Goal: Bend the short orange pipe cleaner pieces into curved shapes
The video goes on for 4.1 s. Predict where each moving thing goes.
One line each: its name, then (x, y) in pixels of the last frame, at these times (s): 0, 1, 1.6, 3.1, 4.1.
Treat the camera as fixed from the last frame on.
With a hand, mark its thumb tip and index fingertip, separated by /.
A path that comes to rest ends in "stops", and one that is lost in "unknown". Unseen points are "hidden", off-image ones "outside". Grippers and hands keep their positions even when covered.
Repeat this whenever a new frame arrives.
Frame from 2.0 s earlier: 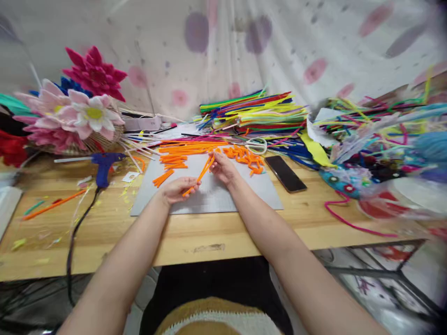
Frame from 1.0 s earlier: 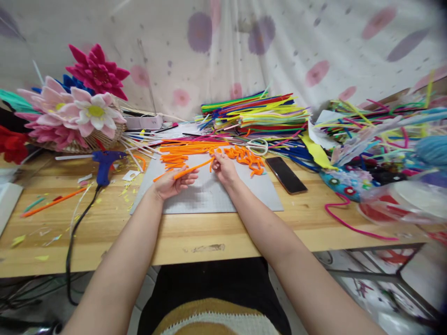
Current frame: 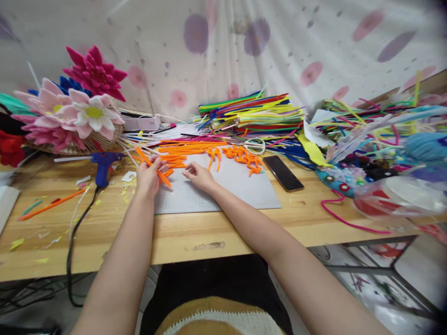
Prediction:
long folded orange pipe cleaner: (154, 167) (164, 174) (177, 193) (192, 185) (198, 176)
left hand: (161, 158)/(159, 158) (156, 160)/(155, 163) (183, 167)/(179, 166) (175, 162)/(176, 159) (188, 164)/(190, 162)
right hand: (182, 173)/(185, 171) (174, 179)/(172, 176) (193, 171)/(195, 170) (195, 166)/(193, 164) (199, 163)/(204, 159)

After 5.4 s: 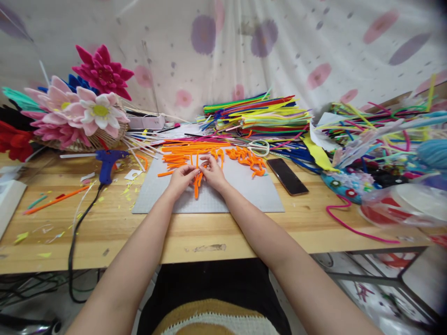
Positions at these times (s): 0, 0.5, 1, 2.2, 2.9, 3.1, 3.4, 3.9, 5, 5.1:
long folded orange pipe cleaner: (197, 180) (193, 176) (186, 169) (164, 165) (164, 161) (166, 163) (167, 163) (175, 162) (169, 159) (169, 159)
left hand: (201, 171)/(199, 172) (194, 166)/(190, 166) (183, 160)/(177, 163) (156, 157)/(155, 161) (179, 157)/(176, 160) (182, 162)/(180, 163) (181, 162)/(178, 160) (189, 159)/(186, 158) (149, 145)/(170, 146) (145, 144)/(165, 144)
right hand: (199, 167)/(200, 160) (187, 180)/(191, 160) (184, 180)/(187, 169) (190, 173)/(189, 172) (191, 170)/(190, 170) (194, 173)/(190, 168) (191, 177)/(192, 168) (190, 174)/(190, 168) (192, 171)/(191, 176) (190, 172)/(190, 177)

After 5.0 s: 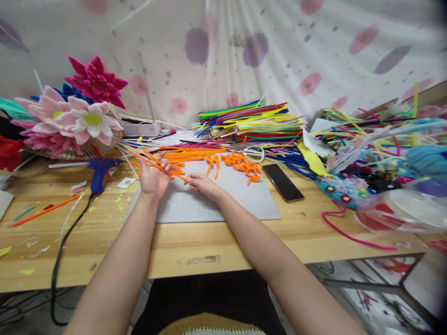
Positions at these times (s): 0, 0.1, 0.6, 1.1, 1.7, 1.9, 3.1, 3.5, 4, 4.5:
long folded orange pipe cleaner: (162, 167) (163, 167) (171, 172) (175, 168) (176, 167) (179, 163) (157, 160) (162, 161) (172, 160) (199, 162)
short orange pipe cleaner piece: hidden hidden hidden hidden hidden hidden hidden (184, 174) (194, 178) (197, 181)
left hand: (142, 154)/(163, 154) (137, 153)/(159, 152) (153, 149)/(155, 150) (154, 137)/(161, 138) (158, 144)/(158, 142) (158, 134)/(162, 132) (163, 166)/(163, 168) (168, 166)/(167, 168) (176, 167)/(175, 170) (196, 174)/(193, 178)
right hand: (186, 179)/(185, 184) (184, 180)/(184, 185) (179, 182)/(181, 189) (181, 181)/(182, 187) (184, 180)/(186, 188) (187, 175)/(188, 182) (185, 176)/(184, 174) (194, 175)/(192, 175) (202, 175)/(202, 172) (201, 174)/(200, 169)

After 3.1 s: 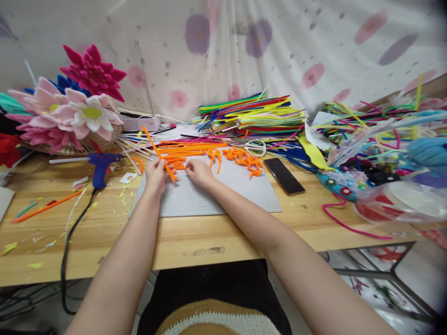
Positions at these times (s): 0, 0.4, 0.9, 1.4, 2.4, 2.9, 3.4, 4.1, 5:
long folded orange pipe cleaner: (159, 154) (164, 156) (174, 155) (201, 157) (205, 159) (205, 158) (200, 169) (201, 165) (201, 164)
short orange pipe cleaner piece: hidden (186, 169) (196, 173) (200, 176) (202, 178) (202, 178) hidden hidden hidden
left hand: (165, 161)/(165, 162) (170, 160)/(169, 163) (178, 162)/(177, 165) (199, 169)/(196, 172) (205, 171)/(202, 175) (205, 172)/(202, 168) (207, 175)/(201, 174) (203, 173)/(199, 171) (206, 176)/(202, 170)
right hand: (187, 170)/(186, 169) (196, 170)/(194, 170) (205, 170)/(204, 167) (203, 168)/(202, 164) (202, 169)/(206, 168) (203, 167)/(206, 166) (206, 163)/(208, 160) (210, 165)/(208, 159) (200, 171)/(198, 166)

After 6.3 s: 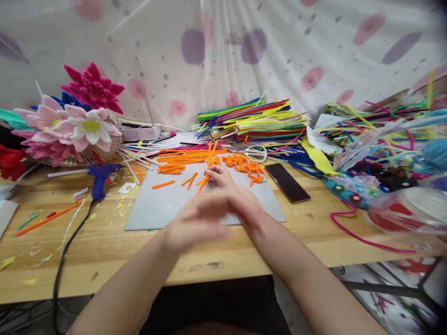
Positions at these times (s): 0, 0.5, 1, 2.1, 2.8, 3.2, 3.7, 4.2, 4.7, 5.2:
long folded orange pipe cleaner: (209, 167) (209, 171) (216, 166) (178, 163) (177, 163) (174, 167) (174, 166) (177, 166) (178, 168) (175, 172)
right hand: (206, 172)/(209, 173) (207, 171)/(210, 171) (216, 164)/(219, 168) (197, 182)/(196, 181) (194, 182)/(194, 181) (195, 180)/(195, 189) (197, 180)/(194, 184) (199, 179)/(196, 180) (202, 178)/(201, 179) (198, 180)/(197, 181)

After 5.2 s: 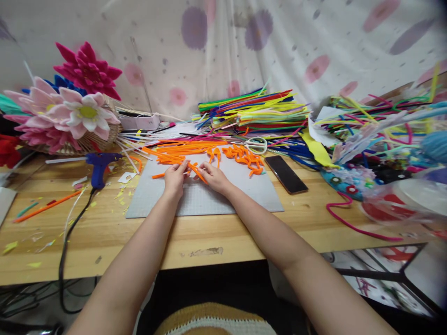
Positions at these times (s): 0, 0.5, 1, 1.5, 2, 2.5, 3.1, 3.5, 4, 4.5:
long folded orange pipe cleaner: (175, 162) (174, 159) (179, 154) (167, 163) (169, 163) (165, 170) (169, 161) (171, 159) (173, 157) (188, 149)
left hand: (191, 159)/(190, 163) (185, 155)/(188, 161) (178, 152)/(186, 151) (163, 157)/(167, 156) (156, 151)/(161, 152) (150, 158)/(152, 156) (156, 148)/(163, 149) (164, 150)/(170, 151) (168, 149)/(171, 146) (195, 156)/(194, 159)
right hand: (198, 170)/(197, 171) (193, 173)/(192, 181) (194, 173)/(194, 181) (184, 178)/(186, 185) (188, 179)/(190, 182) (184, 183)/(188, 188) (190, 177)/(192, 185) (186, 174)/(188, 178) (186, 172)/(188, 177) (198, 166)/(195, 176)

